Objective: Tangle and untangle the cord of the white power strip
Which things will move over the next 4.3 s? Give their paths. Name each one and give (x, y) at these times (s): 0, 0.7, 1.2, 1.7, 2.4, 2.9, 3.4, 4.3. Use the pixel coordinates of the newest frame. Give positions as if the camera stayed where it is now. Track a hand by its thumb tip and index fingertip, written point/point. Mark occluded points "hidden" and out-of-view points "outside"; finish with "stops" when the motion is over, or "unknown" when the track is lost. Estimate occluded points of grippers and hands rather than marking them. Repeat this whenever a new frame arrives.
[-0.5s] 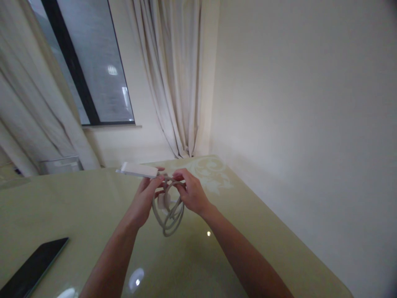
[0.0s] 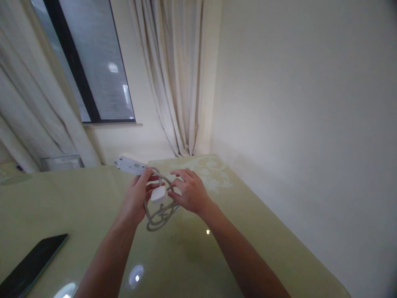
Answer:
white power strip with cord: (133, 166) (141, 169) (131, 176) (112, 185) (180, 199) (175, 202) (175, 201) (182, 208)
left hand: (153, 169)/(155, 172) (154, 169)/(162, 170) (139, 170)/(140, 173) unknown
right hand: (167, 191)/(171, 188) (165, 194)/(162, 192) (169, 192)/(165, 197) (179, 183)/(176, 190) (193, 163)/(192, 173) (190, 164)/(192, 164) (181, 179)/(181, 165) unknown

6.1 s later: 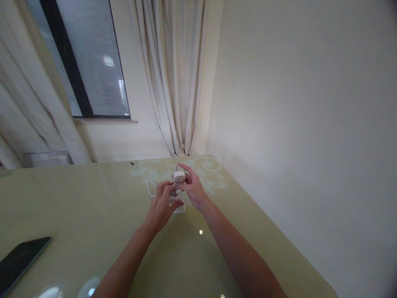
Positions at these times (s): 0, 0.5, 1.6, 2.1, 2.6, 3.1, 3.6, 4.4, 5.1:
white power strip with cord: (178, 203) (179, 213) (104, 213) (86, 216) (73, 227) (73, 227) (73, 227) (73, 227) (96, 228)
left hand: (179, 199)/(176, 187) (179, 202)/(177, 185) (132, 198)/(133, 189) (133, 196)/(138, 187) (139, 207)/(143, 209) (169, 224)/(176, 214) (168, 220)/(174, 220) (124, 207)/(131, 199) (136, 193)/(132, 183)
right hand: (175, 187)/(177, 165) (180, 181)/(183, 177) (170, 203)/(172, 190) (175, 195)/(174, 193) (176, 211)/(175, 212) (173, 221)/(165, 222) (176, 227)/(168, 226) (169, 229)/(167, 228) (171, 231)/(167, 227)

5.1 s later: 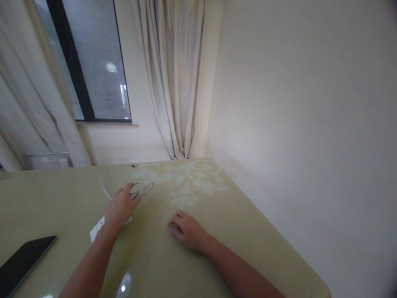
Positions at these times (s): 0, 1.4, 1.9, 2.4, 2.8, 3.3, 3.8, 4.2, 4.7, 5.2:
white power strip with cord: (99, 228) (188, 216) (183, 213) (190, 197) (214, 188) (197, 192) (173, 201) (174, 198) (176, 193) (174, 194)
left hand: (138, 194)/(133, 185) (182, 195)/(185, 184) (182, 191)/(180, 188) (162, 176)/(160, 182) (186, 206)/(189, 208) (187, 191)/(188, 188) (169, 178)/(169, 178) (163, 173)/(165, 179) (174, 181)/(164, 180) (174, 179)/(165, 179)
right hand: (172, 232)/(167, 228) (191, 164)/(191, 170) (184, 169)/(192, 164) (199, 160)/(208, 157) (214, 154)/(215, 158) (192, 167)/(192, 165) (186, 168)/(188, 175) (186, 171)/(186, 177) (187, 172)/(187, 175) (190, 184)/(183, 178)

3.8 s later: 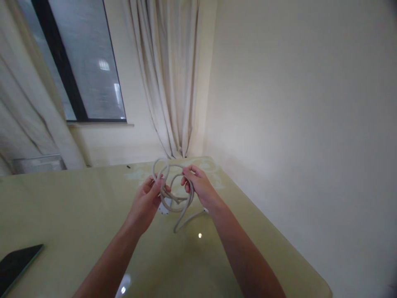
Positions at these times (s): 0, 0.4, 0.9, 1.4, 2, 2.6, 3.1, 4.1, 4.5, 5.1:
white power strip with cord: (166, 204) (168, 201) (170, 195) (169, 196) (157, 149) (186, 173) (186, 189) (190, 190) (188, 201) (190, 202)
left hand: (162, 179)/(164, 178) (156, 174)/(159, 180) (168, 181)/(158, 181) (169, 179)/(160, 180) (143, 179)/(137, 186) (152, 174)/(151, 167) (165, 180)/(163, 174) (168, 187)/(168, 194) (173, 187)/(174, 183) (175, 188)/(169, 192)
right hand: (181, 167)/(183, 175) (182, 171)/(182, 177) (183, 172)/(183, 175) (186, 184)/(179, 178) (195, 161)/(195, 156) (197, 176)/(194, 174) (189, 179)/(189, 182) (191, 166)/(193, 168) (189, 165)/(186, 168) (191, 164)/(184, 178)

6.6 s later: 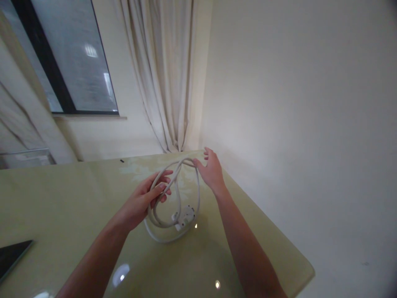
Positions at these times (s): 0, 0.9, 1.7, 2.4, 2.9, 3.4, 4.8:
white power strip with cord: (185, 218) (167, 215) (160, 203) (171, 204) (151, 210) (157, 192) (160, 188)
left hand: (168, 184)/(170, 174) (152, 172)/(152, 174) (166, 182)/(161, 161) (157, 177)/(159, 176) (162, 182)/(166, 185) (160, 180)/(162, 176) (160, 174)/(159, 171)
right hand: (193, 157)/(201, 149) (189, 172)/(184, 171) (171, 183)/(164, 184) (169, 168)/(167, 170) (174, 174)/(169, 161) (166, 173)/(169, 174) (165, 178)/(164, 173)

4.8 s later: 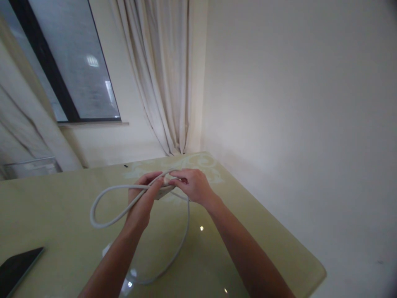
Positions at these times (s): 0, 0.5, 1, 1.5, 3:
white power strip with cord: (164, 191) (164, 183) (160, 178) (189, 158) (201, 177)
left hand: (164, 177)/(162, 174) (166, 181)/(165, 172) (166, 189)/(162, 170) (145, 175)/(144, 172) (150, 180)/(149, 179)
right hand: (168, 181)/(167, 176) (169, 178)/(168, 177) (163, 181)/(161, 182) (201, 158)/(196, 160) (167, 188)/(163, 180)

